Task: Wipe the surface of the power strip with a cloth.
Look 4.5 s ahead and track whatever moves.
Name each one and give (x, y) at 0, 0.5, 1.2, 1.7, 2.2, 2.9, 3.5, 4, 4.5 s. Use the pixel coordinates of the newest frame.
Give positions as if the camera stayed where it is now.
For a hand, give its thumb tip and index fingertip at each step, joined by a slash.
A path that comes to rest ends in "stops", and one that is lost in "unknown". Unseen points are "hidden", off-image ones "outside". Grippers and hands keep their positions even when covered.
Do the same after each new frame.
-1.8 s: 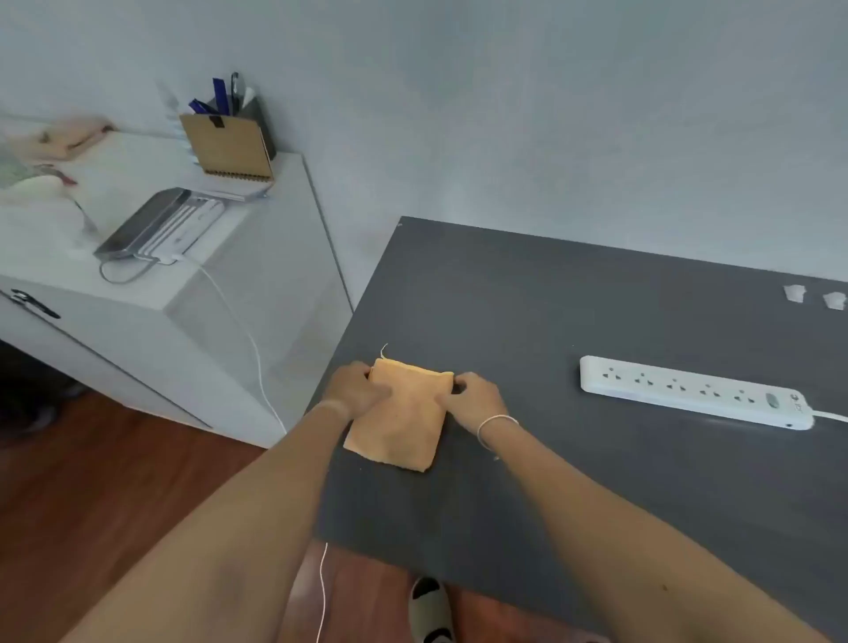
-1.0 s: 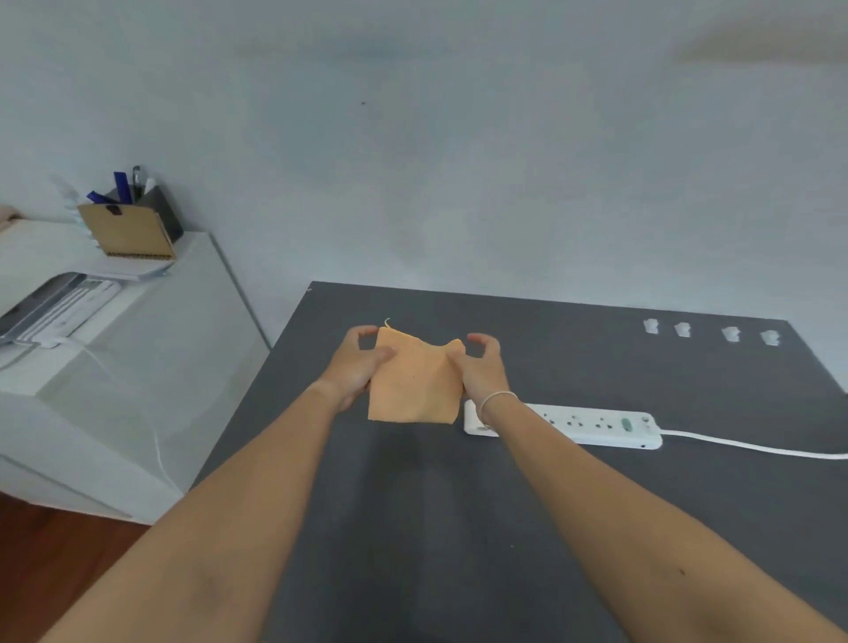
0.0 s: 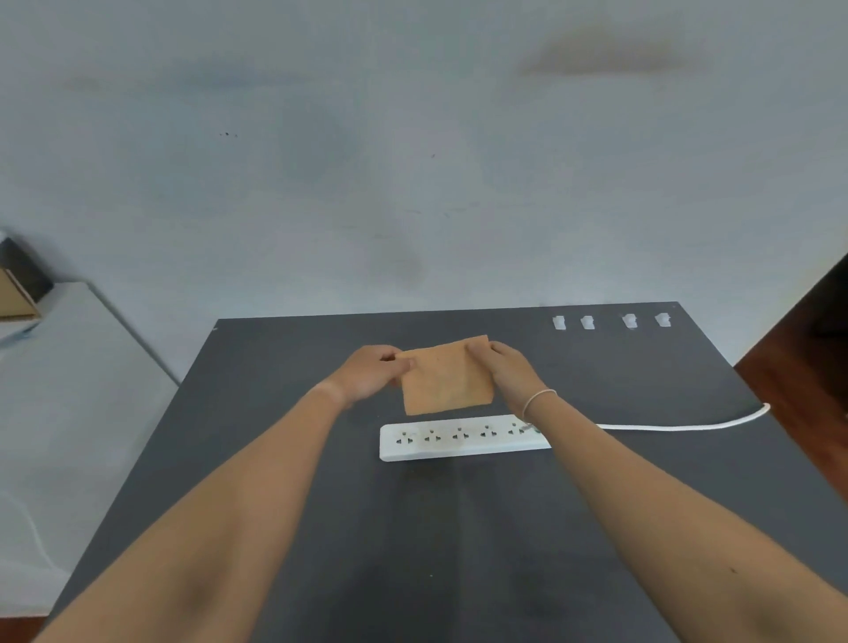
orange cloth: (445, 377) (443, 363) (466, 426) (471, 433) (399, 436) (399, 432) (435, 446) (437, 417) (416, 459)
white power strip with cable: (472, 436) (472, 436) (459, 439) (491, 437) (484, 436) (495, 430) (428, 443) (451, 443) (491, 433)
left hand: (411, 363)/(413, 372) (413, 361)/(416, 374) (394, 453)/(388, 415) (392, 460)/(388, 418) stops
right hand: (468, 344)/(465, 361) (459, 344)/(463, 341) (450, 400)/(450, 398) (413, 456)/(405, 434) (414, 434)/(390, 426) (409, 429)/(397, 435) (443, 440)/(441, 452) (450, 416)/(438, 422) (428, 456)/(417, 459)

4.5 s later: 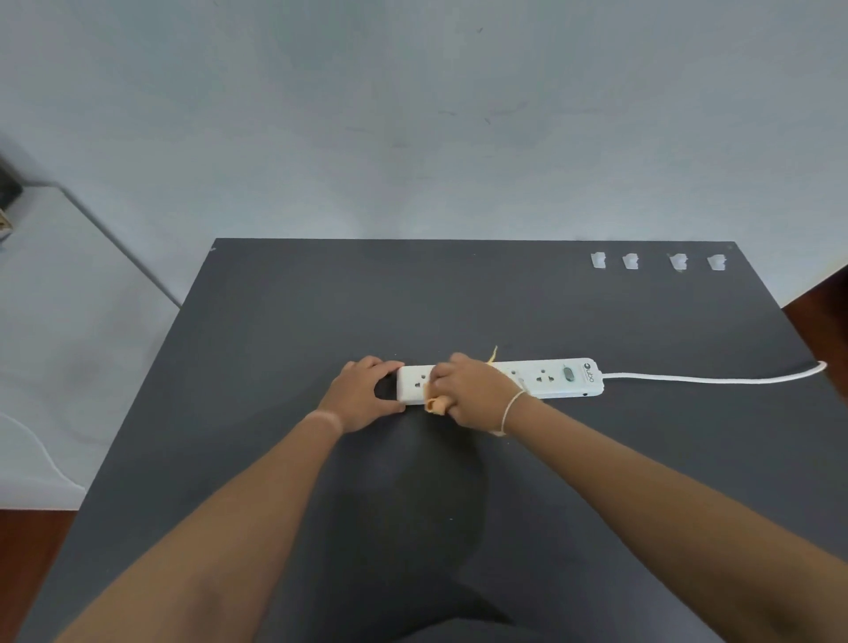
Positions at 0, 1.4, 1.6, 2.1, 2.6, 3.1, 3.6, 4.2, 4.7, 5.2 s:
orange cloth: (439, 403) (520, 356) (541, 381) (581, 426) (623, 399) (619, 428) (598, 399) (640, 408) (661, 439) (611, 388)
left hand: (405, 404)/(402, 361) (436, 397)/(436, 354) (434, 398)/(432, 354) (434, 398)/(432, 354) (433, 397)/(434, 354) (431, 397)/(432, 354) (433, 398)/(433, 355) (436, 398)/(435, 354) (489, 390)/(488, 351) (488, 391)/(486, 353)
right hand: (452, 400)/(439, 402) (543, 362)/(521, 353) (559, 384)/(534, 382) (589, 424)/(588, 436) (615, 372)/(594, 384) (605, 405)/(590, 422) (601, 378)/(572, 379) (633, 377)/(612, 384) (633, 403)/(628, 424) (605, 351)/(586, 358)

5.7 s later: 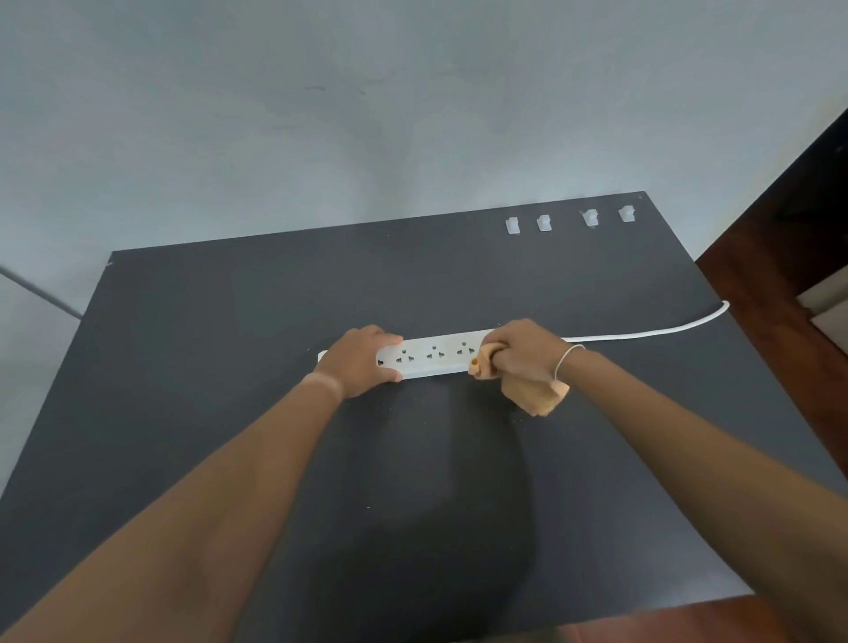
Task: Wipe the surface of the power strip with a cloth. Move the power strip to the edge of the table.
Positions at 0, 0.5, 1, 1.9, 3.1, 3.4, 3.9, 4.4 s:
orange cloth: (522, 386) (490, 360) (457, 387) (381, 391) (460, 390) (444, 380) (359, 344) (248, 344)
white power strip with cable: (424, 355) (423, 356) (415, 358) (443, 354) (417, 357) (413, 358) stops
left hand: (400, 374)/(400, 334) (400, 373)/(399, 333) (344, 389)/(340, 341) (327, 396)/(326, 350) (318, 392)/(326, 358) (323, 388)/(321, 341) (309, 331)/(329, 293) (230, 342)/(230, 342)
right hand: (504, 353)/(486, 367) (480, 323)/(463, 329) (448, 364)/(425, 366) (374, 360)/(358, 357) (462, 378)/(453, 389) (449, 354)/(443, 341) (363, 323)/(352, 313) (247, 297)/(229, 296)

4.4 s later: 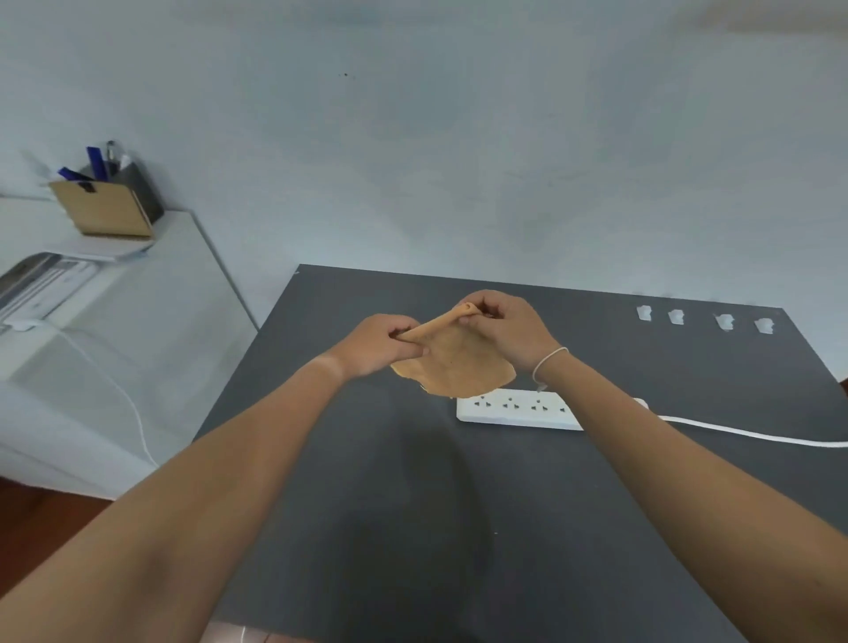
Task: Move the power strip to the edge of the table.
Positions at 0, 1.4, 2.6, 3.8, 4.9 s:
orange cloth: (454, 355) (320, 460) (357, 472) hidden hidden
white power strip with cable: (543, 410) (543, 410) (553, 409) (572, 340) (561, 324)
left hand: (428, 351)/(426, 352) (296, 447)/(312, 409) (458, 397)/(460, 378) (510, 345)/(515, 318) (510, 328)/(508, 297)
right hand: (462, 319)/(454, 315) (365, 456)/(365, 419) (571, 408)/(576, 388) (651, 365)/(644, 329) (648, 332)/(649, 314)

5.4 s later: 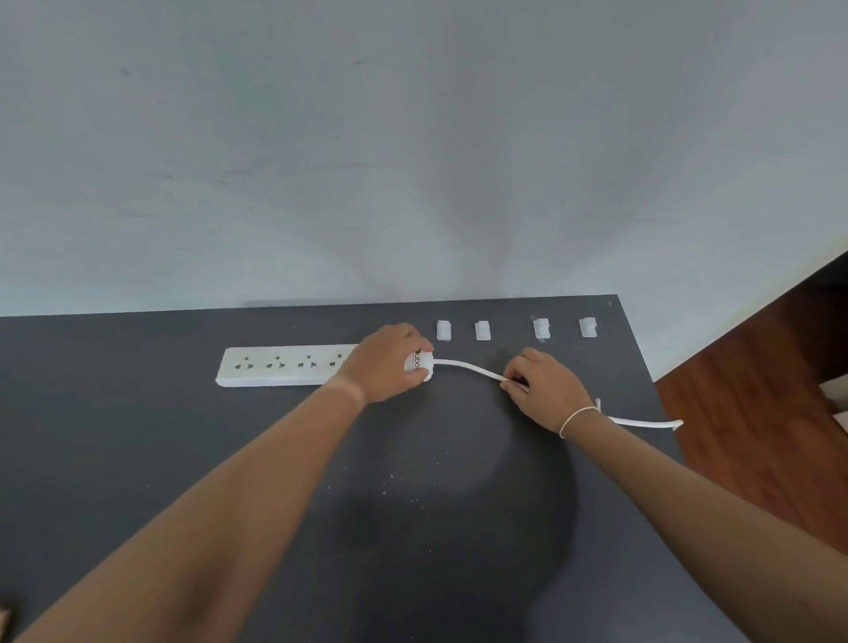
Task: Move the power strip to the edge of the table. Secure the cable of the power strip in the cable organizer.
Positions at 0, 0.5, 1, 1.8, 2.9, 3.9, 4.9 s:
white power strip with cable: (322, 365) (323, 359) (303, 346) stops
left hand: (423, 366)/(432, 350) (439, 352)/(439, 339) (414, 335)/(420, 330) (444, 334)/(443, 330) (440, 324)/(436, 334) (437, 317)/(439, 328) (455, 326)/(454, 321)
right hand: (505, 380)/(510, 381) (500, 346)/(503, 345) (478, 330)/(479, 331) (480, 331)/(479, 331) (485, 344)/(462, 338) (477, 329)/(455, 326) (505, 339)/(496, 323)

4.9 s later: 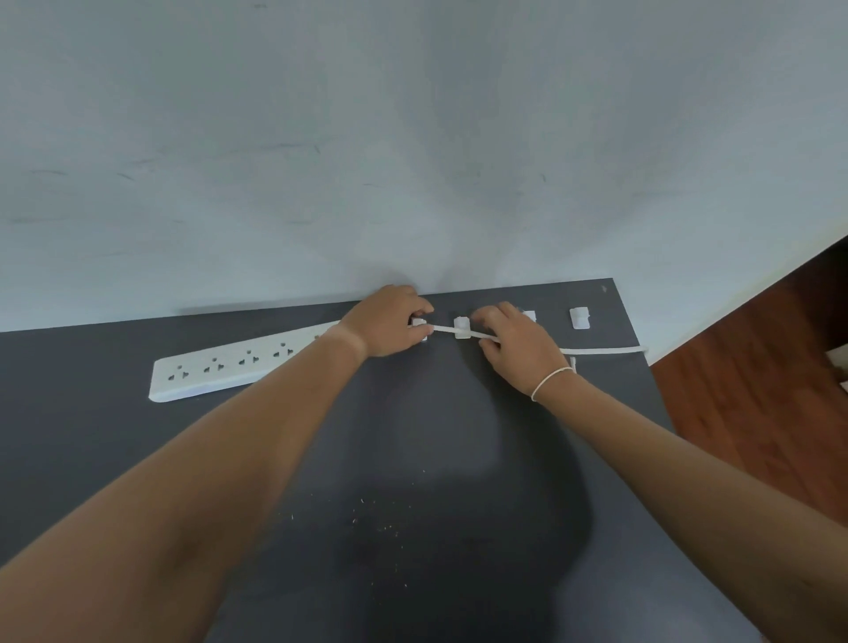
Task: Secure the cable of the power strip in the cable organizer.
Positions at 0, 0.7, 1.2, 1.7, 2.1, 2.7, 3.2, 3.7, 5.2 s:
white power strip with cable: (257, 359) (265, 356) (266, 355) (268, 356) (267, 356) (266, 355) (273, 356) (294, 353) (296, 351)
left hand: (430, 325)/(431, 318) (462, 320)/(453, 336) (456, 311)/(443, 331) (455, 310)/(445, 329) (456, 309)/(446, 327) (459, 314)/(447, 331) (493, 320)/(484, 324) (533, 318)/(534, 329) (523, 304)/(512, 327)
right hand: (486, 336)/(476, 319) (490, 329)/(482, 326) (489, 326)/(481, 325) (489, 323)/(479, 324) (489, 320)/(482, 325) (494, 315)/(486, 320) (547, 335)/(542, 328) (558, 329)/(556, 329) (560, 309)/(555, 320)

